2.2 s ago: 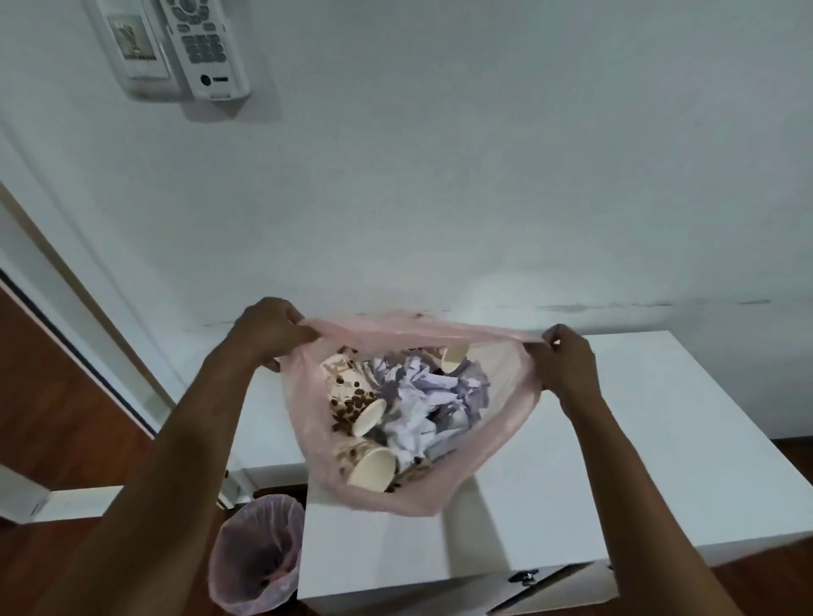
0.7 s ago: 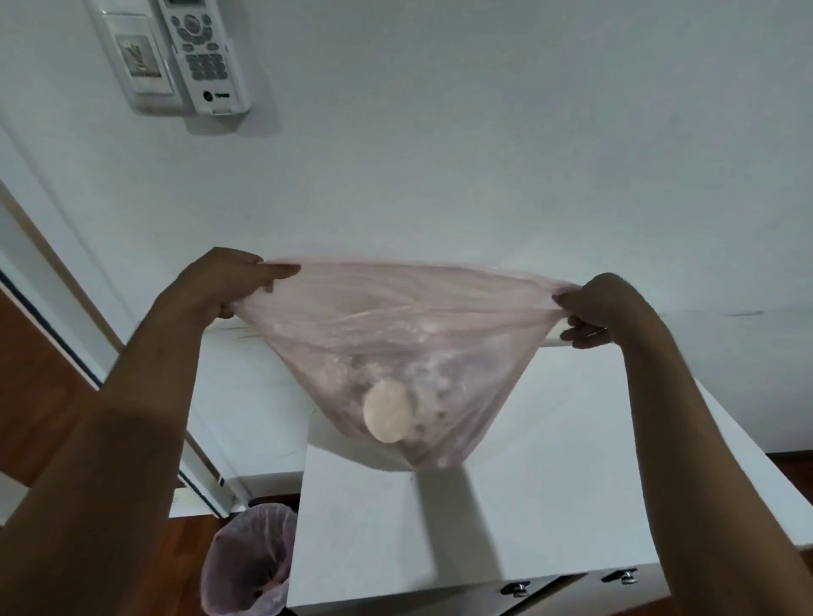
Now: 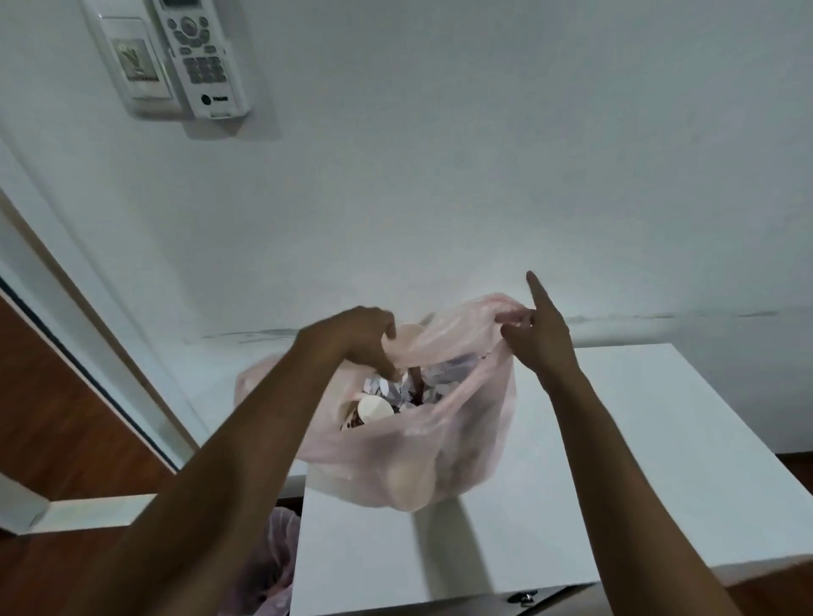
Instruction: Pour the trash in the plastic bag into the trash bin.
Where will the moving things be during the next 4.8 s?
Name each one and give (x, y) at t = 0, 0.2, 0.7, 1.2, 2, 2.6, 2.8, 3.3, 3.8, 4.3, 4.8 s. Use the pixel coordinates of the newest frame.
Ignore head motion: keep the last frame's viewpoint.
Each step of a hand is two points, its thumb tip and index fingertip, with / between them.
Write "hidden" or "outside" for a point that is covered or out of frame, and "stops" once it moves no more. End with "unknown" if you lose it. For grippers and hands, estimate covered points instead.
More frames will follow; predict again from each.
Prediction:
pink plastic bag of trash: (406, 413) (408, 404) (425, 333) (427, 366) (430, 379) (421, 439) (423, 441) (414, 439) (407, 424) (407, 426) (414, 419)
left hand: (399, 376)/(396, 339) (374, 296)/(362, 306) (281, 228)/(266, 235) (264, 219)/(277, 247) (317, 250)/(338, 250) (381, 271)/(398, 251) (390, 285)/(406, 266) (370, 272)/(408, 293) (326, 274)/(350, 280) (324, 272)/(345, 279) (305, 266)/(334, 278)
right hand: (512, 327)/(536, 273) (482, 380)/(539, 334) (604, 259)/(581, 249) (589, 254)/(596, 262) (541, 283)/(533, 274) (475, 295)/(486, 305) (454, 311)/(449, 292) (473, 302)/(469, 317) (502, 306)/(499, 308) (512, 300)/(480, 330) (508, 304)/(503, 327)

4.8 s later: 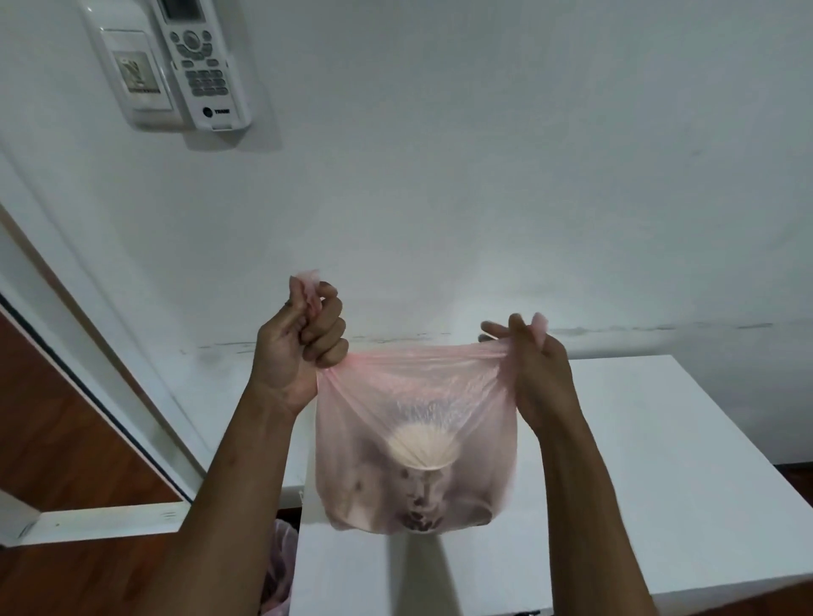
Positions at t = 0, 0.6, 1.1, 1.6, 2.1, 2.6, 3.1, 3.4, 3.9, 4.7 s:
pink plastic bag of trash: (417, 438) (419, 449) (412, 466) (412, 470) (408, 465) (405, 463) (413, 414) (419, 409) (299, 425) (194, 506)
left hand: (307, 281)/(337, 294) (344, 287)/(391, 291) (440, 344)/(427, 337) (450, 352)/(444, 342) (416, 364)/(421, 353) (415, 352)/(425, 352) (342, 358)/(341, 368) (346, 352)/(351, 365) (189, 364)/(216, 378) (109, 469)/(99, 508)
right hand: (511, 319)/(506, 342) (467, 337)/(447, 330) (442, 342)/(443, 332) (411, 376)/(408, 348) (429, 348)/(424, 354) (430, 369)/(424, 353) (483, 392)/(482, 388) (491, 374)/(487, 378) (363, 357)/(365, 374) (201, 441)/(206, 447)

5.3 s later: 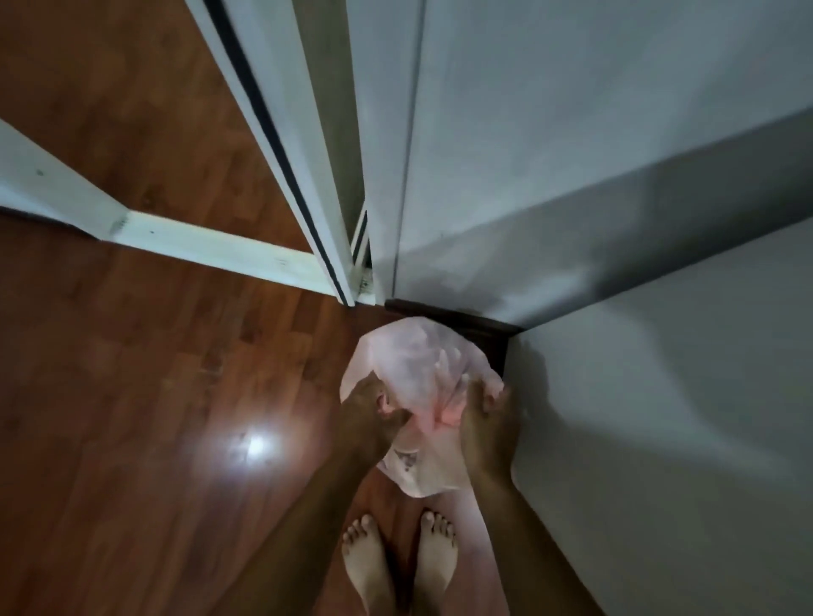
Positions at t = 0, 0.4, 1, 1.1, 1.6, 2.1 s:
right hand: (475, 376)/(482, 386) (408, 405)/(428, 372) (396, 412)/(427, 382) (400, 416)/(429, 391) (633, 260)/(623, 265) unknown

